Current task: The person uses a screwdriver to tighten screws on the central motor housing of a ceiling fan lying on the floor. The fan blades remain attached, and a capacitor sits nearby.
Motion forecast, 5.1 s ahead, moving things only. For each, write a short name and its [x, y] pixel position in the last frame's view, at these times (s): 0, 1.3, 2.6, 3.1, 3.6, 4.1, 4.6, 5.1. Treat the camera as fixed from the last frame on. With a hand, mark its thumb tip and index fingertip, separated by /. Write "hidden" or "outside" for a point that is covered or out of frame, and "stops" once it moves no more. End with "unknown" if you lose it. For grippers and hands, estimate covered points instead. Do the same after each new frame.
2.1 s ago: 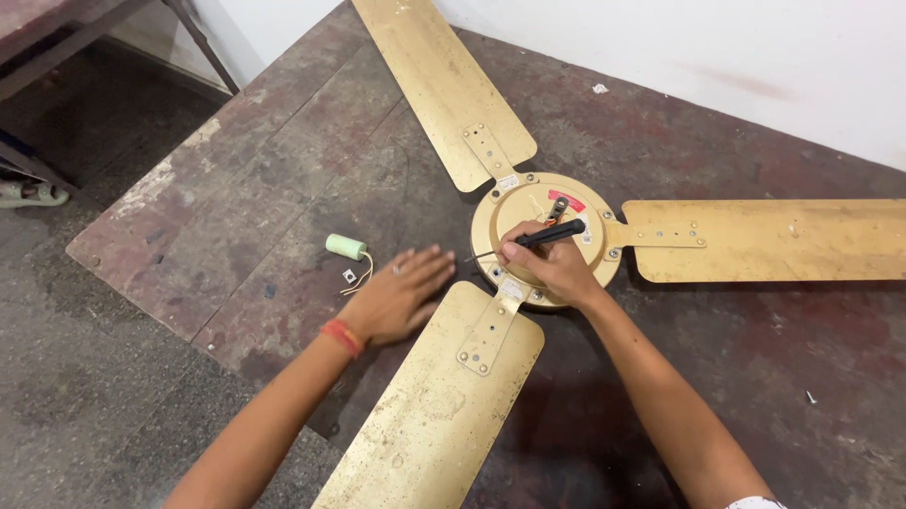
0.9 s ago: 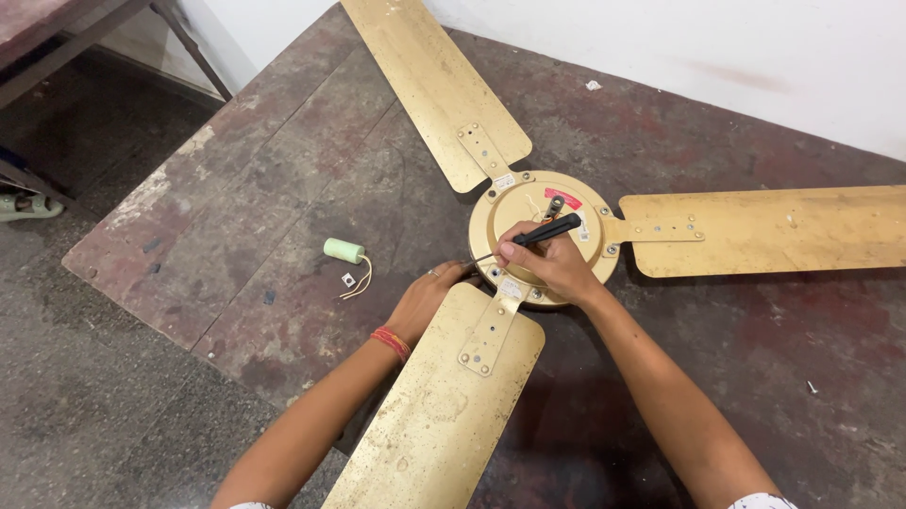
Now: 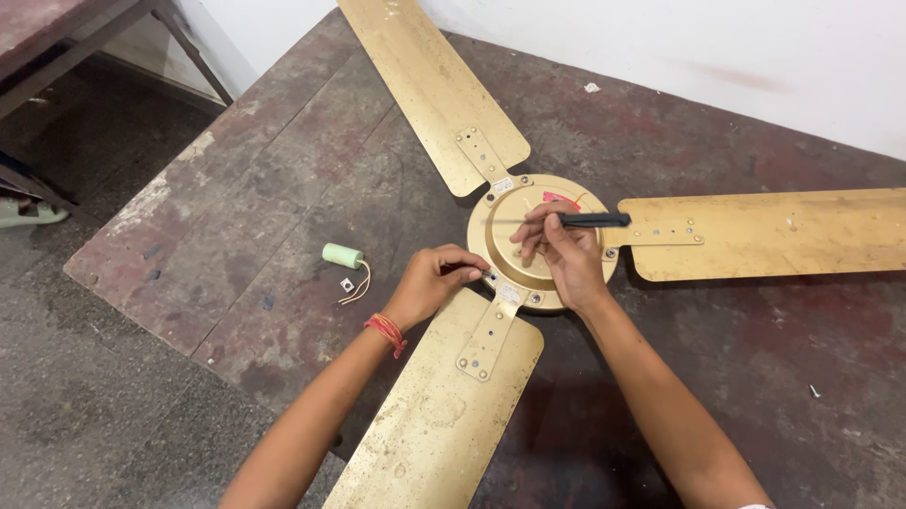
left hand: [480, 273]/[485, 266] [490, 282]/[490, 276] [496, 284]/[491, 270] [490, 285]/[497, 278] [488, 282]/[503, 269] [501, 280]/[497, 270] [493, 281]/[493, 277] [487, 280]/[495, 278]

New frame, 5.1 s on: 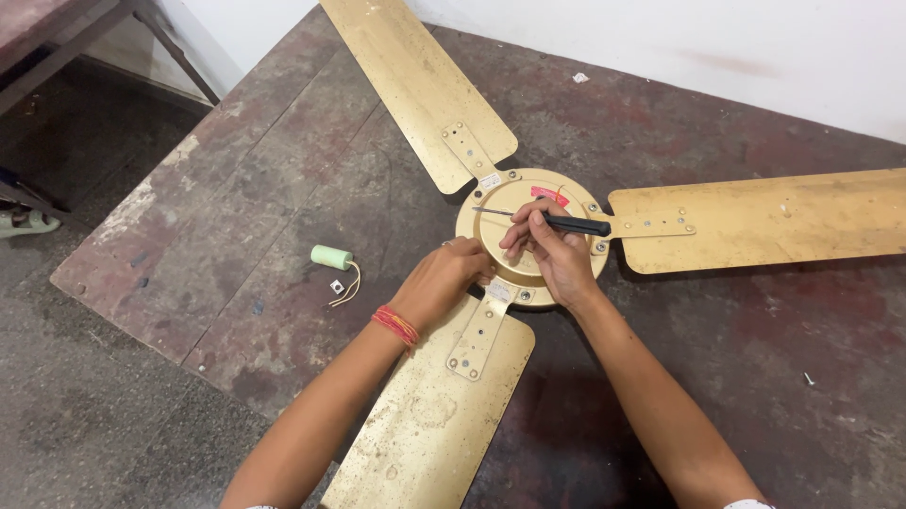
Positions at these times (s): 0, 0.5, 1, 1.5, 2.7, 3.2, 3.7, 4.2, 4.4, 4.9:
black-handled screwdriver: [549, 221] [651, 210] [685, 257] [526, 222] [531, 235] stops
left hand: [478, 277]/[487, 274] [473, 276]/[481, 276] [484, 281]/[487, 267] [478, 277]/[490, 256] [484, 278]/[485, 272] [482, 280]/[488, 271] [480, 274]/[488, 272] [478, 278]/[488, 277] [470, 277]/[490, 275] [492, 282]/[488, 263]
right hand: [537, 214]/[519, 220] [651, 202]/[618, 210] [655, 256]/[648, 270] [517, 223]/[545, 195] [526, 237]/[558, 204] stops

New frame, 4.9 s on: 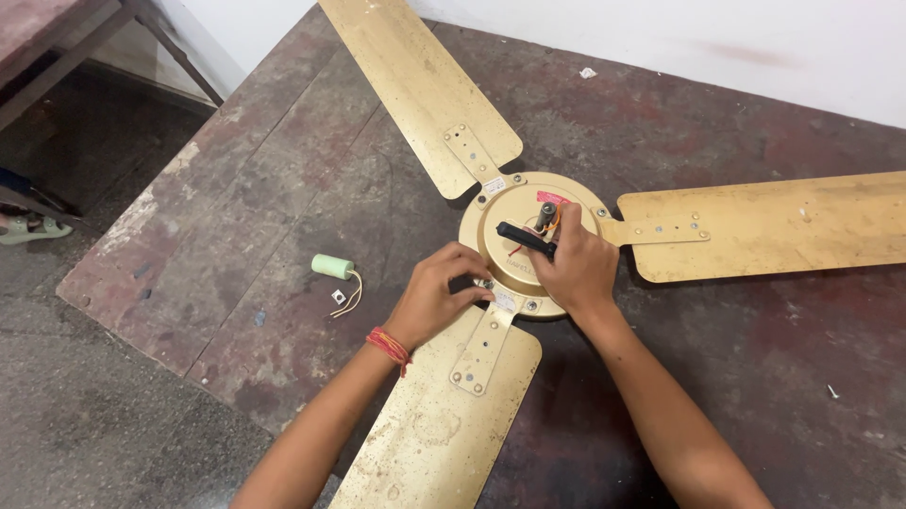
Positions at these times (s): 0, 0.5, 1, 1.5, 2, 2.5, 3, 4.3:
left hand: [492, 295]/[487, 276] [485, 293]/[492, 270] [486, 288]/[494, 279] [492, 288]/[492, 281] [496, 290]/[485, 276] [494, 296]/[485, 276] [487, 284]/[488, 265] [476, 285]/[486, 272]

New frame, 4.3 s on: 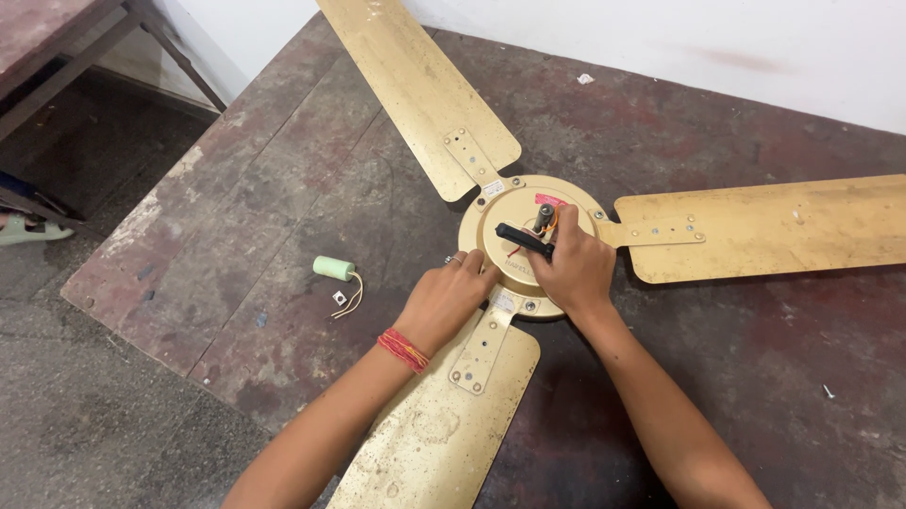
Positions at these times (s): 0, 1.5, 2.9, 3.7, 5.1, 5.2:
left hand: [474, 285]/[484, 272] [488, 287]/[489, 278] stops

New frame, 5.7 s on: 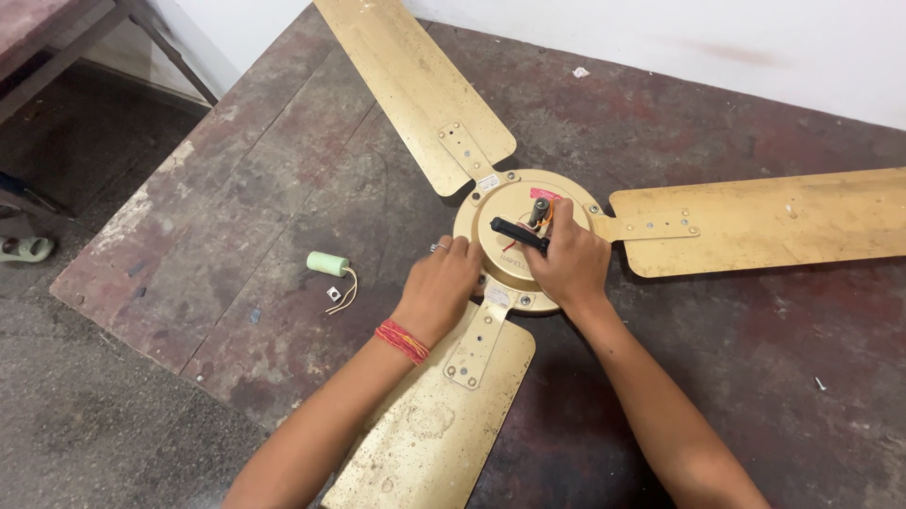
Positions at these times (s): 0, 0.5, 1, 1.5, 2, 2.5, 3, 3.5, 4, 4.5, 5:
left hand: [476, 286]/[469, 260] [490, 280]/[480, 268] [491, 284]/[474, 269] [483, 279]/[495, 263] [477, 278]/[476, 270] [490, 287]/[473, 262] [469, 283]/[481, 268] [482, 279]/[486, 268] [475, 279]/[478, 266] [484, 285]/[489, 275] [483, 281]/[473, 267]

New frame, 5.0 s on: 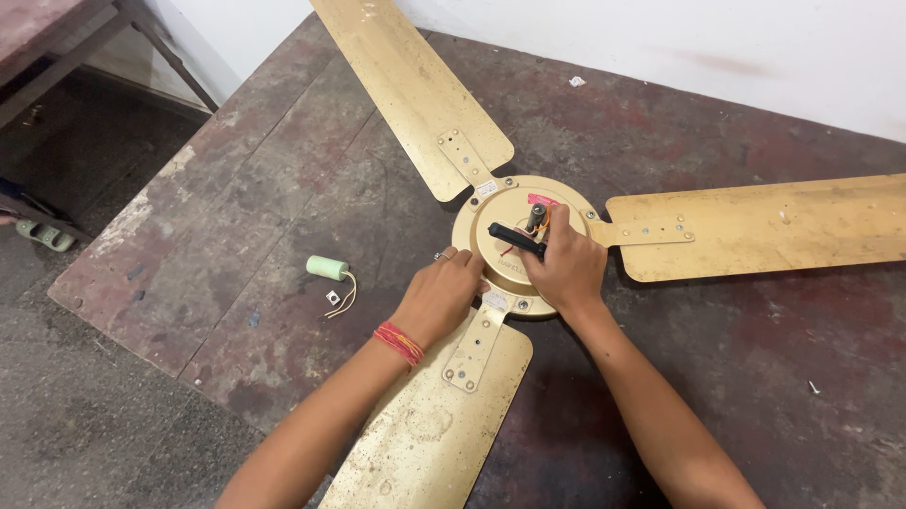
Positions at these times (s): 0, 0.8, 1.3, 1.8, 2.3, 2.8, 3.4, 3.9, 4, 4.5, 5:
left hand: [485, 285]/[474, 271] [486, 285]/[475, 270] [481, 284]/[489, 271] [486, 283]/[478, 270] [486, 285]/[472, 269] [473, 284]/[478, 270] [458, 295]/[472, 278] [467, 283]/[477, 274] [484, 290]/[471, 275] [462, 283]/[479, 272] [477, 283]/[472, 271]

